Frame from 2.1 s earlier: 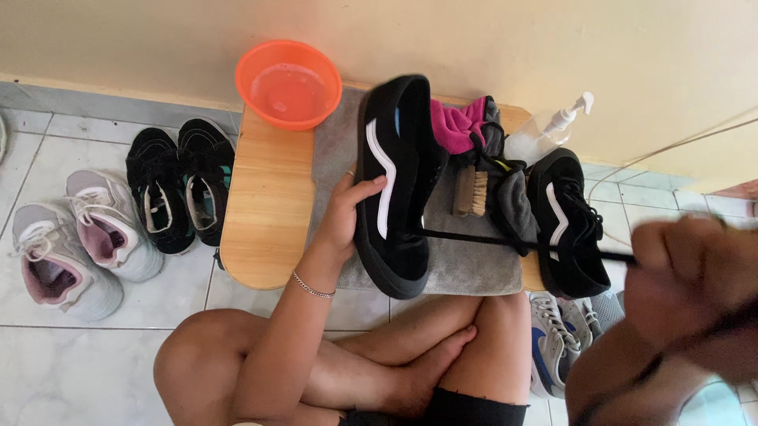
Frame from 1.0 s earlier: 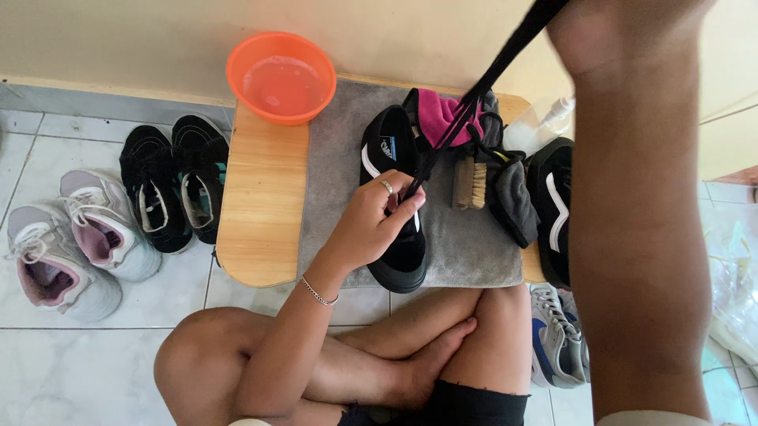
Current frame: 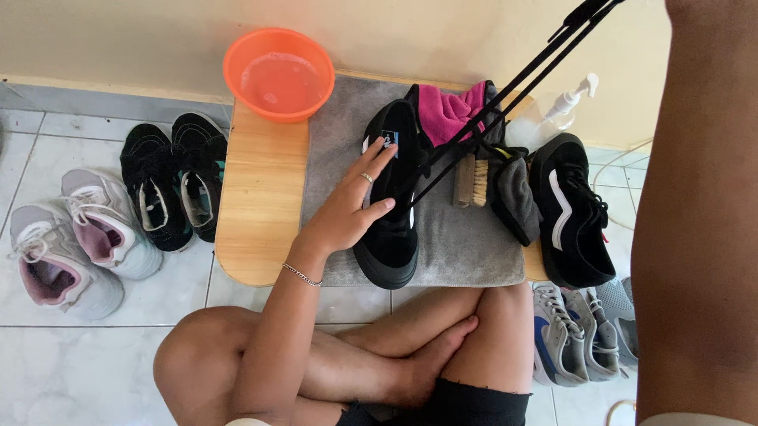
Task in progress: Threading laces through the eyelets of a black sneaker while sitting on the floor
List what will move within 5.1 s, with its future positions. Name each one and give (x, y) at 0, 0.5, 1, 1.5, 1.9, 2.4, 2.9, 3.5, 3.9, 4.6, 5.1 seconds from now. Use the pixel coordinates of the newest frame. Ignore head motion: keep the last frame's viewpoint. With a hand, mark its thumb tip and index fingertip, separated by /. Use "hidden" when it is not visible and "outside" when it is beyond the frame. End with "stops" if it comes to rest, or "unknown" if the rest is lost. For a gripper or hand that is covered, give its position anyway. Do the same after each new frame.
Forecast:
black shoelace: (503, 101) (495, 97) (499, 112) (490, 105) (433, 154) (420, 171) (420, 175) (397, 216) (397, 219) stops
left hand: (392, 203)/(398, 147) (399, 196)/(423, 174) (411, 207)/(419, 179) (410, 204)/(409, 184) (405, 200)/(401, 184) (407, 203)/(401, 192) (406, 203)/(394, 189) (317, 153)/(304, 142) (192, 143)/(175, 126) (129, 152)/(114, 127) (260, 173)/(246, 153)

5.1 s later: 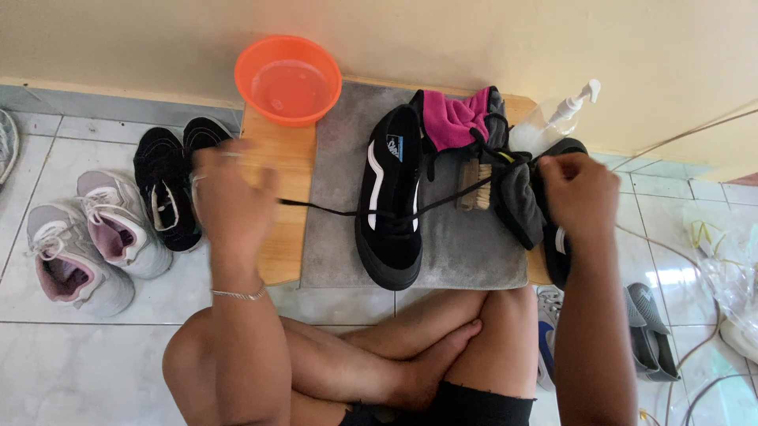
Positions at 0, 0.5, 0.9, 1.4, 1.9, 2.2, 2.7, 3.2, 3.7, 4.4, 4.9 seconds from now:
left hand: (271, 170)/(258, 150) (379, 215)/(383, 202) (365, 216)/(375, 204) (366, 201)/(359, 208) (361, 196)/(379, 169) (335, 162)/(337, 145) (275, 160)/(255, 129) (363, 215)/(370, 192) (359, 216)/(358, 211) (377, 228)/(368, 218) (362, 226)/(362, 211)
right hand: (539, 159)/(544, 168) (416, 228)/(413, 210) (423, 215)/(430, 213) (446, 198)/(442, 197) (466, 197)/(462, 180) (506, 179)/(500, 161) (551, 153)/(551, 137) (526, 161)/(532, 139) (504, 168)/(511, 148) (540, 157)/(542, 140) (549, 152)/(552, 137)

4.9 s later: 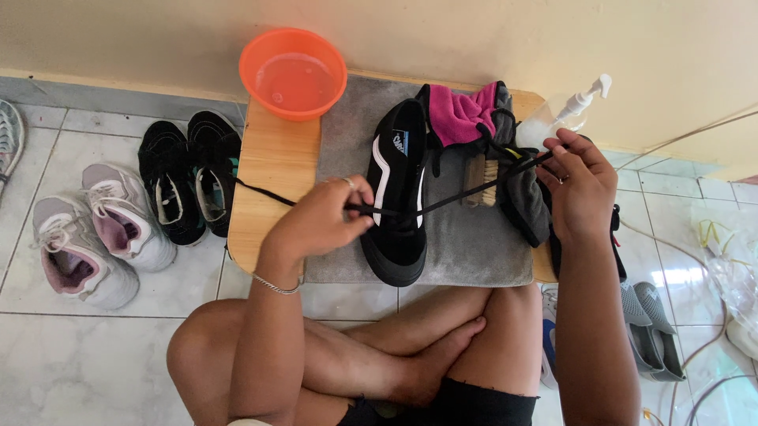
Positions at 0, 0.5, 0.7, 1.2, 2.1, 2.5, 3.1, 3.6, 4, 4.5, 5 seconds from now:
left hand: (367, 223)/(367, 207) (325, 178)/(330, 172) (319, 166)/(330, 145) (192, 132)/(189, 118) (50, 171)/(39, 166) (68, 146)/(42, 127) (226, 144)/(239, 133) (348, 172)/(357, 179) (361, 188)/(362, 201) (357, 192)/(366, 197) (346, 193)/(355, 189)
right hand: (558, 149)/(561, 134) (567, 147)/(568, 133) (569, 147)/(571, 133) (643, 137)/(646, 125) (732, 144)/outside (733, 143)/(746, 130) (598, 148)/(595, 147) (457, 189)/(452, 192) (437, 200)/(434, 205) (429, 207)/(431, 200) (427, 210)/(424, 206)

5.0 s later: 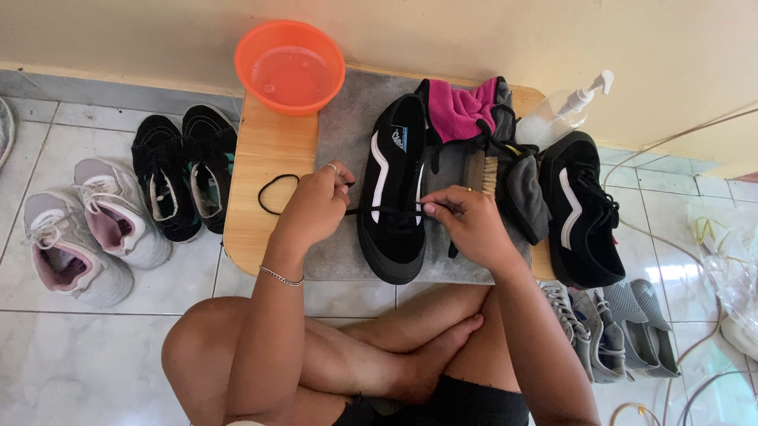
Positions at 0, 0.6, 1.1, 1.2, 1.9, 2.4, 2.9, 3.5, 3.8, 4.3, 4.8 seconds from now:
left hand: (343, 190)/(352, 186) (335, 183)/(336, 176) (366, 189)/(364, 189) (374, 192)/(371, 192) (371, 212)/(368, 217) (380, 204)/(377, 206) (380, 208)/(376, 211) (383, 200)/(381, 205) (400, 205)/(400, 206) (403, 214)/(406, 217) (401, 213)/(402, 217)

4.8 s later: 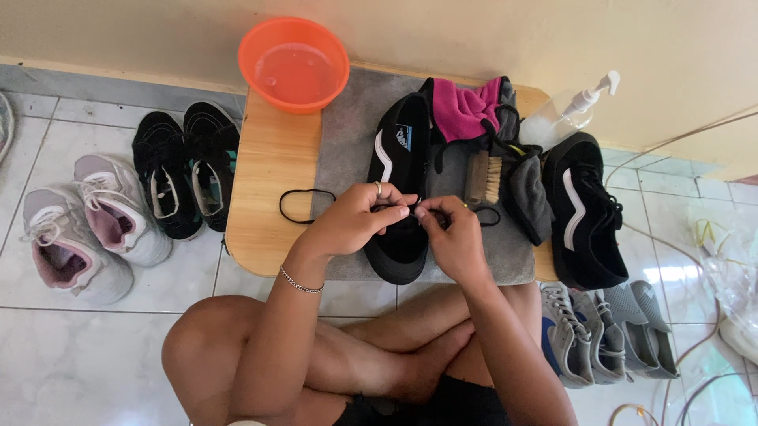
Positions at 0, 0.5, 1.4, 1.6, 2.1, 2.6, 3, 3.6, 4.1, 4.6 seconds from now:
black shoelace: (407, 209) (409, 210) (391, 209) (390, 210) (390, 211) stops
left hand: (407, 212)/(407, 216) (409, 209)/(412, 212) (380, 206)/(378, 209) (376, 203)/(376, 206) (382, 202)/(380, 203) (382, 202)/(379, 205) (381, 198)/(381, 204) (383, 205)/(381, 213) (384, 210)/(380, 217) (383, 211)/(384, 203)
right hand: (420, 212)/(419, 211) (407, 212)/(418, 204) (400, 225)/(396, 208) (401, 228)/(398, 221) (405, 221)/(409, 214) (403, 226)/(403, 210) (402, 226)/(400, 206) (401, 229)/(402, 211) (399, 227)/(399, 207) (406, 223)/(396, 204)

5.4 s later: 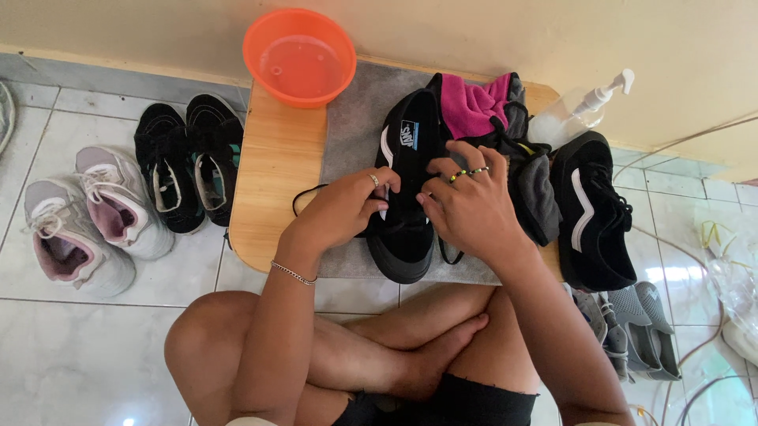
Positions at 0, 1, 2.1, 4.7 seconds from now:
black shoelace: (403, 211) (401, 209) (405, 209) (475, 135)
left hand: (388, 205)/(394, 192) (392, 204)/(393, 192) (396, 219)/(394, 191) (414, 175)/(431, 168)
right hand: (420, 196)/(431, 197) (411, 192)/(416, 191) (404, 193)/(411, 209) outside

